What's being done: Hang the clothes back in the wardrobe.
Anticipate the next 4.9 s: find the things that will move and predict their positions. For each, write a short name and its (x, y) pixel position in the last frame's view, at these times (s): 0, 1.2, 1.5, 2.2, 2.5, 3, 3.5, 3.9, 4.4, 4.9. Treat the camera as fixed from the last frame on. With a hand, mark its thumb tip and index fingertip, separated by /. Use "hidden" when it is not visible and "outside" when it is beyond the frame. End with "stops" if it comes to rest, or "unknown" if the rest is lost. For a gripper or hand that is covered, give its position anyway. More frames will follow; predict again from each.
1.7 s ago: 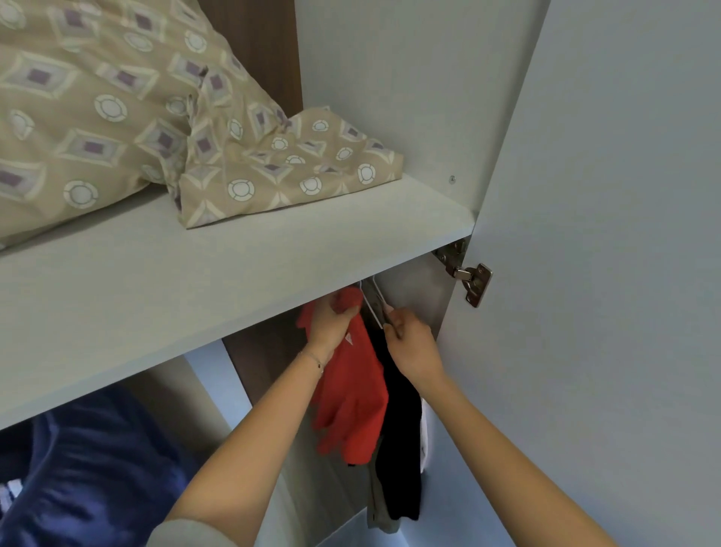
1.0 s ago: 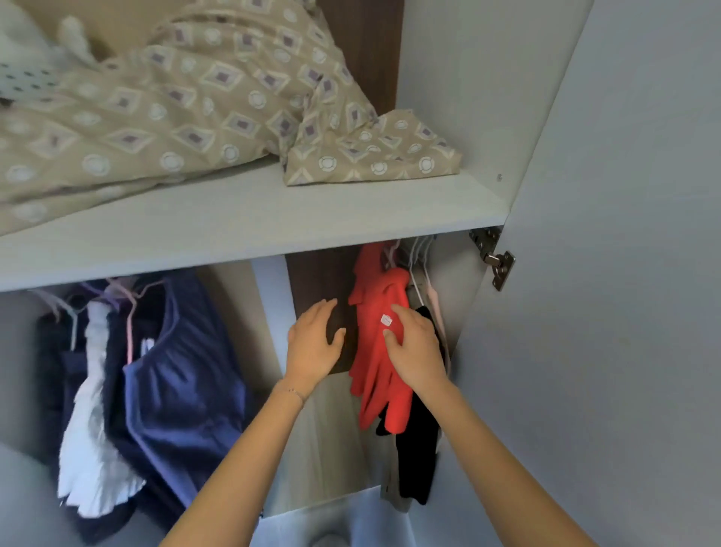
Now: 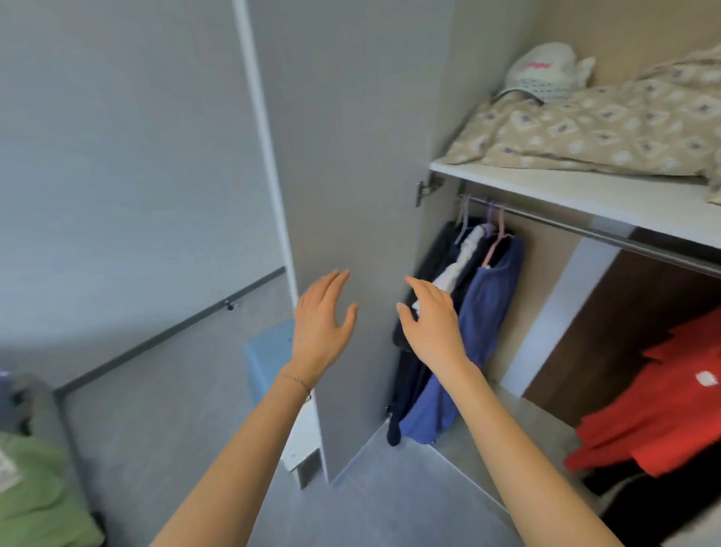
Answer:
beige ribbed cardigan on hanger: (6, 471) (6, 471) (6, 471) (6, 471) (6, 471) (6, 471) (6, 471) outside outside outside
left hand: (347, 305)/(339, 276) outside outside outside outside outside outside outside outside outside
right hand: (394, 304)/(401, 277) outside outside outside outside outside outside outside outside outside

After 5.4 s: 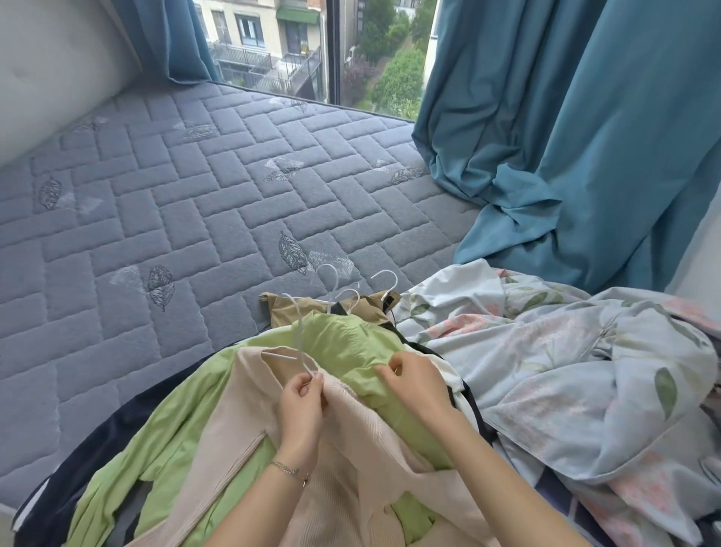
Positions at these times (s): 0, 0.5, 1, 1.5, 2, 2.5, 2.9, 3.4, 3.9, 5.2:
beige ribbed cardigan on hanger: (338, 474) (242, 496) outside hidden hidden hidden hidden hidden hidden hidden
light green shirt on hanger: (355, 361) (315, 411) outside outside outside hidden hidden hidden hidden hidden
left hand: (315, 376)/(322, 387) (76, 356)/(110, 381) unknown
right hand: (375, 363)/(387, 375) (190, 335)/(228, 374) unknown

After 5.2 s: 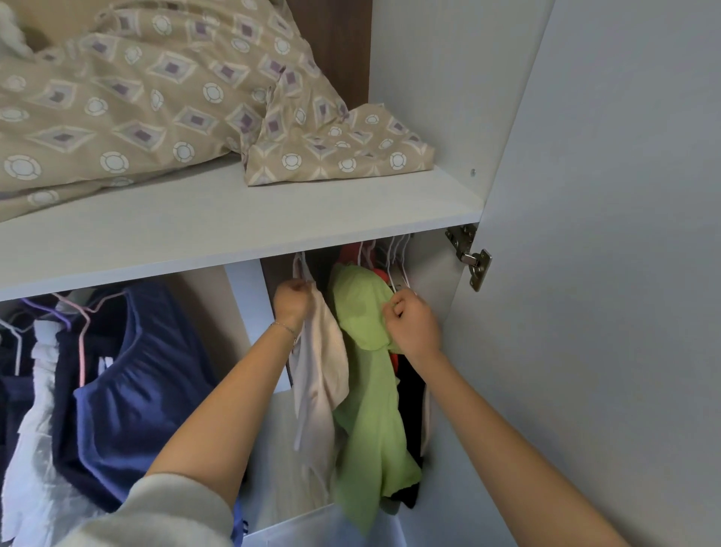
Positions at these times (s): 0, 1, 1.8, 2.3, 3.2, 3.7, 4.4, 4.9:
beige ribbed cardigan on hanger: (319, 372) (342, 378) (340, 371) stops
light green shirt on hanger: (370, 389) (380, 403) (388, 399) stops
left hand: (307, 285)/(315, 287) (329, 315)/(318, 303) outside unknown
right hand: (387, 305)/(392, 307) (355, 321)/(354, 305) (27, 498)/(34, 440) unknown

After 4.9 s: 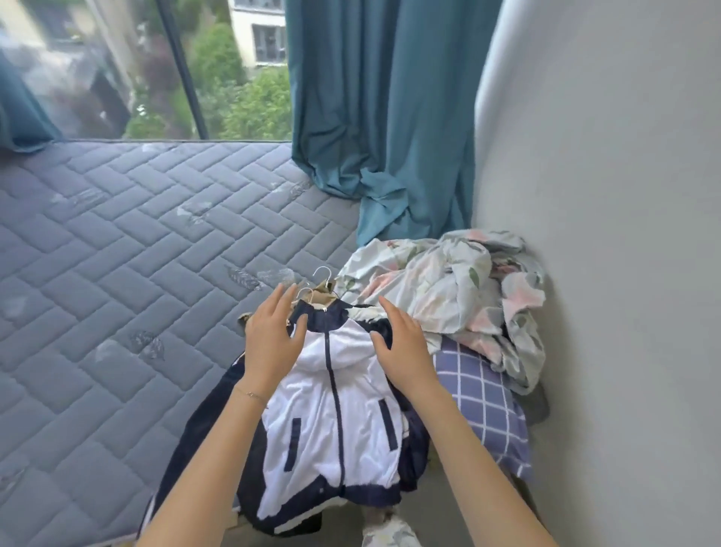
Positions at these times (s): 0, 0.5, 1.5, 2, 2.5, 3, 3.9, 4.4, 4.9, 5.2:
navy and white track jacket on hanger: (332, 412) (332, 412) (336, 391) (338, 400) (339, 401) (328, 415) outside hidden hidden hidden
cream white top on hanger: (366, 315) (366, 315) (366, 315) (357, 324) (354, 337) (354, 346) outside hidden hidden hidden
left hand: (304, 315)/(295, 286) (319, 318)/(308, 301) (324, 322)/(325, 330) (313, 344)/(316, 350) (306, 347)/(310, 353) (264, 346)/(270, 353) unknown
right hand: (375, 329)/(381, 295) (362, 323)/(359, 304) (340, 336)/(335, 334) (350, 322)/(350, 307) (345, 319)/(352, 323) (317, 298)/(328, 306) unknown

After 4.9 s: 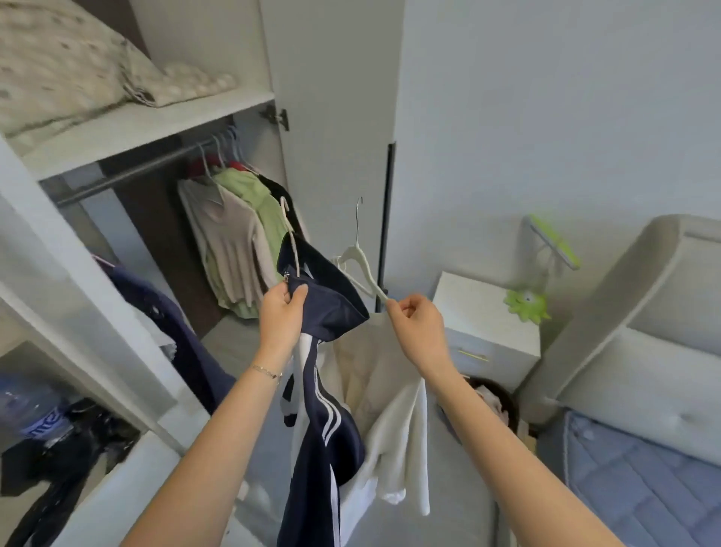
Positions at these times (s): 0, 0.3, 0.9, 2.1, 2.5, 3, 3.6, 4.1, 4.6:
navy and white track jacket on hanger: (319, 400) (313, 348) (262, 287) (220, 266) (223, 261) (237, 255) (243, 253) (253, 259) (253, 259)
cream white top on hanger: (383, 400) (366, 332) (293, 253) (253, 244) (256, 245) (264, 242) (269, 245) (272, 253) (272, 253)
left hand: (300, 283)/(303, 300) (269, 257)/(270, 268) (220, 218)/(225, 220) (177, 204)/(182, 206) (181, 197)/(185, 198) (192, 188)/(196, 189) (218, 190)/(218, 194) (205, 182)/(189, 181) (203, 208)/(176, 204)
right hand: (390, 296)/(396, 310) (342, 239)/(349, 248) (277, 190)/(285, 193) (235, 182)/(241, 183) (247, 180)/(252, 181) (245, 178)/(252, 181) (242, 162)/(240, 164) (230, 167)/(224, 162) (225, 189)/(212, 179)

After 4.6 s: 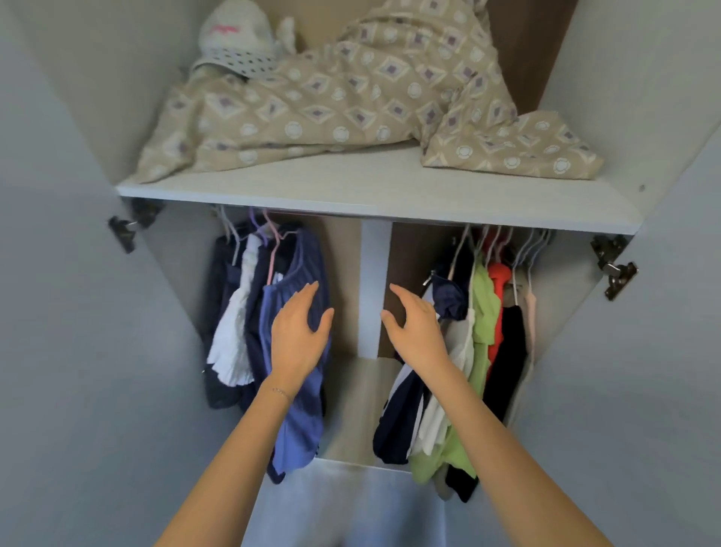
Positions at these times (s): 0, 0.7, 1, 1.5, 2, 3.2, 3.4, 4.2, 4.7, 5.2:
left hand: (326, 311)/(311, 285) outside outside unknown
right hand: (381, 310)/(389, 283) (83, 453)/(95, 393) outside unknown

